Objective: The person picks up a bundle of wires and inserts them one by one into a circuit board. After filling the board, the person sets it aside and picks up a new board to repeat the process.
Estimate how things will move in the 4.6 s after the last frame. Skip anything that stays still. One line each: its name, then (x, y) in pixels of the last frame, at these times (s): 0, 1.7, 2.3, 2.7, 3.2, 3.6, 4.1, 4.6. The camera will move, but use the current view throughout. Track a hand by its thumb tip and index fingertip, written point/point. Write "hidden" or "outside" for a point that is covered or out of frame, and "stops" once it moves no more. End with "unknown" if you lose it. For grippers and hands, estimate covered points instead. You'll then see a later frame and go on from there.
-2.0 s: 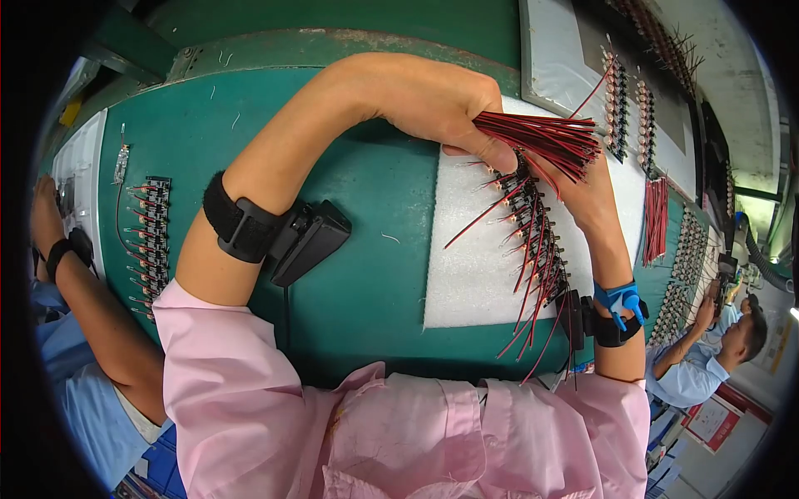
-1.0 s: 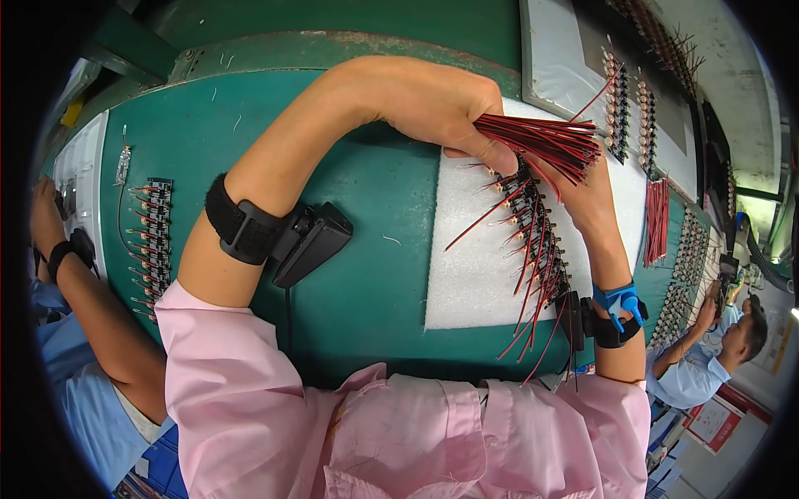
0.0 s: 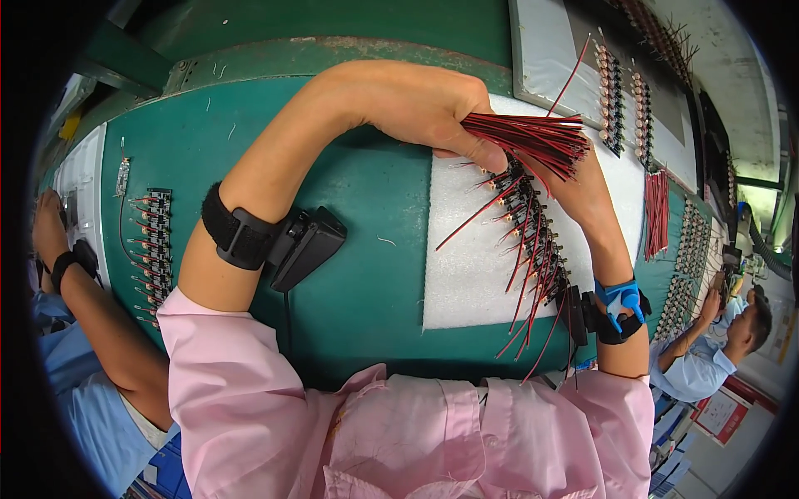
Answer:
single red and black wire: (556, 101) (566, 105) stops
left hand: (482, 168)/(460, 156) (502, 169)/(447, 153) stops
right hand: (526, 153)/(524, 138) (525, 149)/(531, 152) (524, 150)/(535, 157) (525, 151)/(534, 153) (525, 151)/(536, 160) (526, 149)/(536, 156) stops

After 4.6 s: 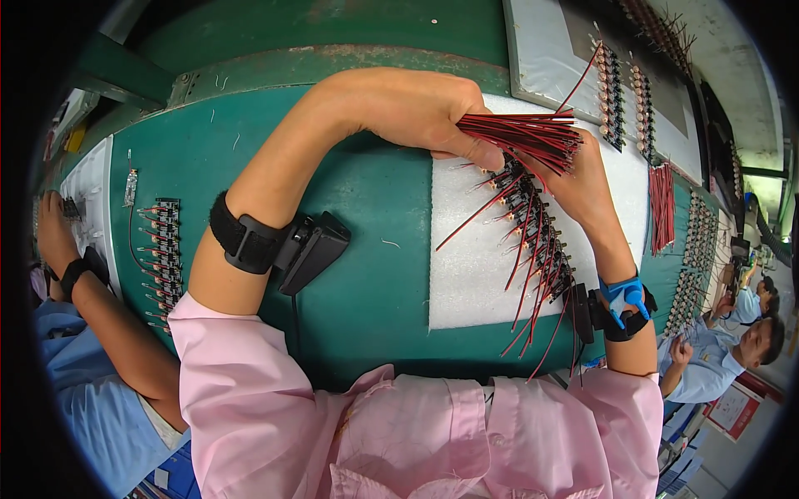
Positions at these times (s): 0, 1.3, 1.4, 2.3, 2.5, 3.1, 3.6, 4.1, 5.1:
bundle of red and black wires: (512, 132) (512, 135) (513, 135) (502, 55) (496, 103) (490, 116) (547, 120) (595, 140) (586, 121)
long black circuit board strip: (536, 227) (536, 227) (536, 227) (536, 227) (536, 227) (552, 234) (621, 263) (661, 313) (712, 337)
single red and black wire: (562, 106) (563, 110) (565, 109) (470, 176) (470, 176) (451, 169) (538, 222) hidden hidden
left hand: (500, 171)/(441, 153) (498, 171)/(451, 157) (500, 170)/(451, 157) (512, 93)/(467, 105) (490, 126)/(453, 120) (474, 155)/(455, 145) (556, 181)/(536, 175) (604, 193)/(580, 186) (593, 172)/(567, 171)
right hand: (527, 149)/(534, 150) (525, 158)/(525, 137) (528, 157)/(528, 136) (552, 160)/(552, 156) (619, 234)/(609, 237) (560, 296)/(556, 299) (597, 316)/(594, 319) (637, 356)/(634, 356) (693, 366)/(692, 365)

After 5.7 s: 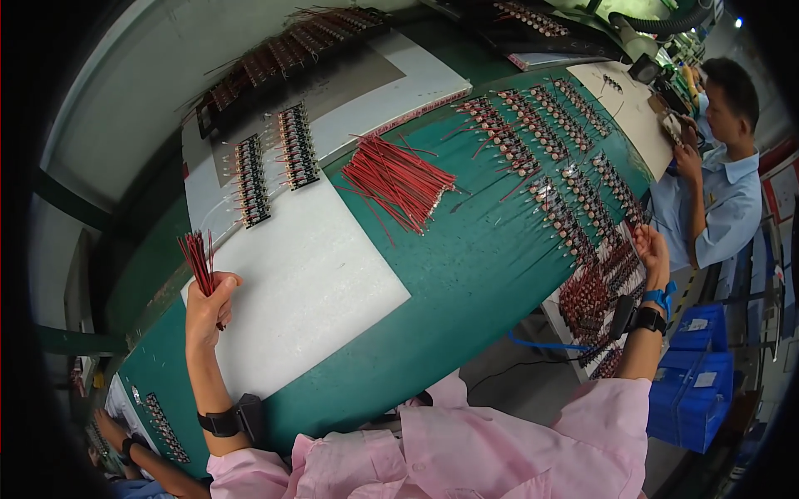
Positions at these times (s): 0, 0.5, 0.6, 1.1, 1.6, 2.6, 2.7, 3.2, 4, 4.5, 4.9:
bundle of red and black wires: (202, 272) (202, 292) (204, 292) (198, 381) (178, 204) (224, 123) (183, 153) (191, 308) (170, 295) (157, 337) (155, 452)
long black circuit board strip: (251, 180) (251, 180) (251, 180) (251, 180) (251, 180) (246, 191) (226, 218) (253, 329) (246, 335) stops
left hand: (233, 277)/(235, 287) (232, 297)/(234, 309) (228, 300)/(227, 317) (208, 378)/(219, 387) (182, 230)/(183, 232) (224, 150)/(220, 148) (193, 184)/(188, 187) (209, 325)/(213, 334) (175, 289)/(205, 311) (121, 318)/(164, 340) unknown
right hand: (645, 226)/(642, 228) (640, 226)/(635, 225) (642, 234)/(636, 231) (493, 342)/(498, 364) (279, 209)/(285, 218) (286, 215)/(283, 226) (288, 232)/(289, 245) (314, 305)/(322, 317) (201, 328)/(209, 326) (201, 359)/(220, 361) (231, 462)/(255, 465)

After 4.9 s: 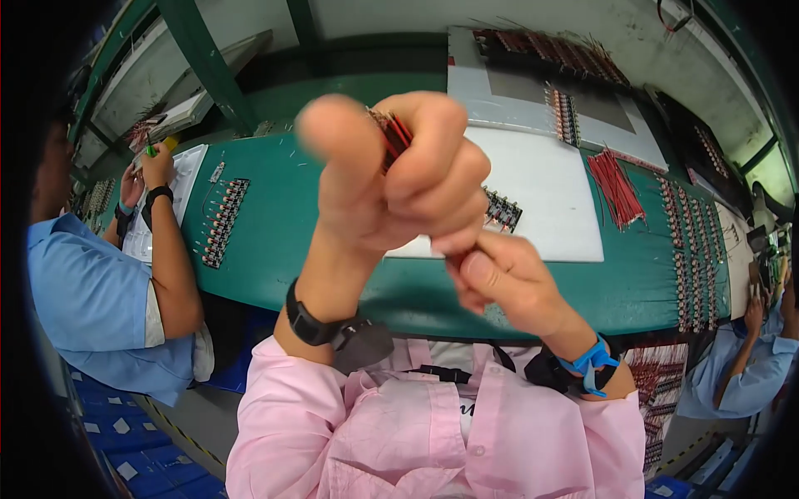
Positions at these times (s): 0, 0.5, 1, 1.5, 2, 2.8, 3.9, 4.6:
bundle of red and black wires: (399, 143) (445, 206) (446, 127) (445, 108) (433, 113) (513, 172) (535, 209) (525, 182)
single red and black wire: hidden hidden hidden hidden (480, 107) (543, 150) (567, 189) (549, 194)
left hand: (323, 63)/(381, 198) (155, 45)/(185, 68) (476, 135)/(502, 171) (463, 102)/(494, 119) (459, 108)/(481, 130) (505, 201)/(501, 208) (501, 221)/(495, 221) (501, 200)/(502, 195)
right hand: (461, 254)/(459, 285) (488, 248)/(484, 272) (466, 165)/(453, 181) (475, 146)/(478, 149) (489, 154)/(492, 161) (516, 199)/(516, 202) (518, 232)/(519, 217) (537, 223)/(535, 215)

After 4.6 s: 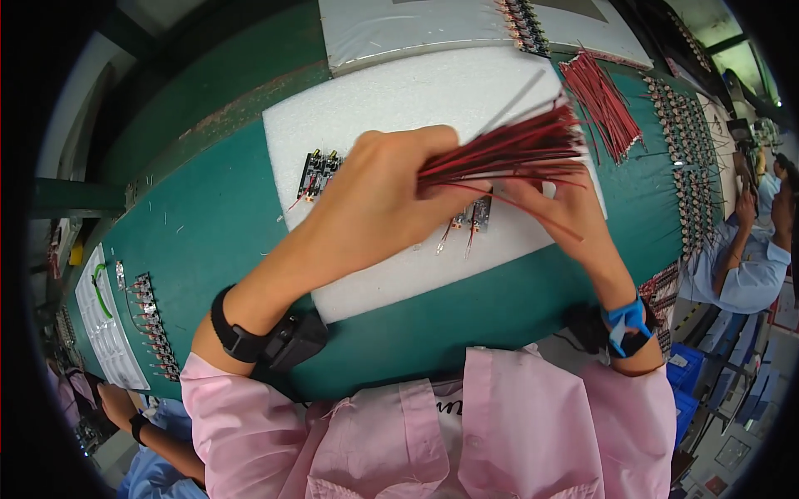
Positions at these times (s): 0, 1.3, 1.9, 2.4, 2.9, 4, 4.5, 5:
bundle of red and black wires: (493, 155) (458, 303) (390, 275) (403, 74) (393, 74) (470, 103) (482, 111) (487, 117)
single red and black wire: (531, 156) (516, 130) (520, 250) (507, 261) stops
single red and black wire: hidden hidden hidden hidden (440, 74) (520, 40) (522, 49) (541, 65)
left hand: (460, 197)/(459, 186) (438, 277)/(410, 258) (411, 225)/(387, 210) (432, 61)/(464, 79) (427, 66)/(459, 83) (462, 138)/(457, 143) (459, 149)/(462, 144) (454, 151)/(451, 137)
right hand: (514, 190)/(509, 177) (497, 186)/(501, 179) (505, 202)/(500, 190) (471, 135)/(470, 141) (467, 125)/(472, 144) (483, 121)/(476, 125) (481, 134)/(468, 127) (488, 139)/(478, 135)

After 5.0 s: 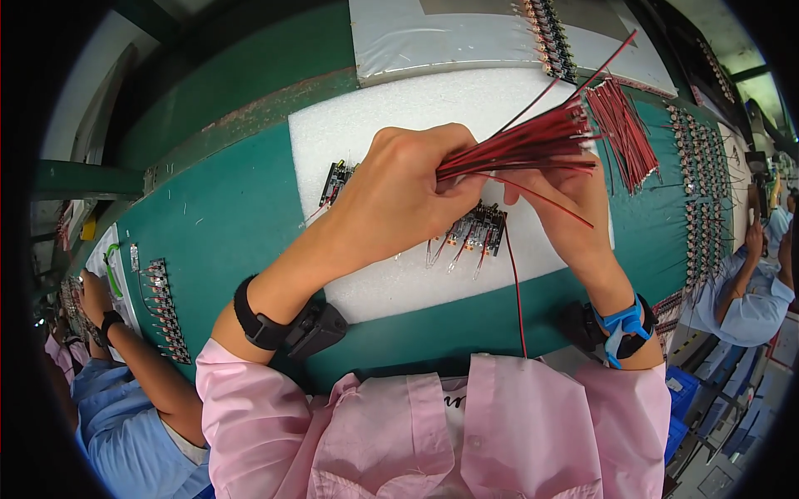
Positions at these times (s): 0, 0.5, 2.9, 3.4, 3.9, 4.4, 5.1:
bundle of red and black wires: (509, 147) (441, 106) (438, 292) (440, 293) (441, 294) (447, 294) (356, 81)
single red and black wire: (568, 100) (521, 123) (525, 142) (524, 142) (517, 160) (521, 161) (458, 289)
left hand: (475, 178)/(473, 163) (453, 157)/(443, 166) (392, 260)/(408, 251) (390, 261)/(408, 251) (388, 262)/(403, 250) (392, 261)/(404, 250) (381, 89)/(393, 134)
right hand: (509, 169)/(499, 163) (499, 196)/(512, 197) (496, 204)/(500, 199) (497, 202)/(502, 200) (498, 203)/(502, 201) (498, 206)/(502, 201) (513, 213)/(504, 202)

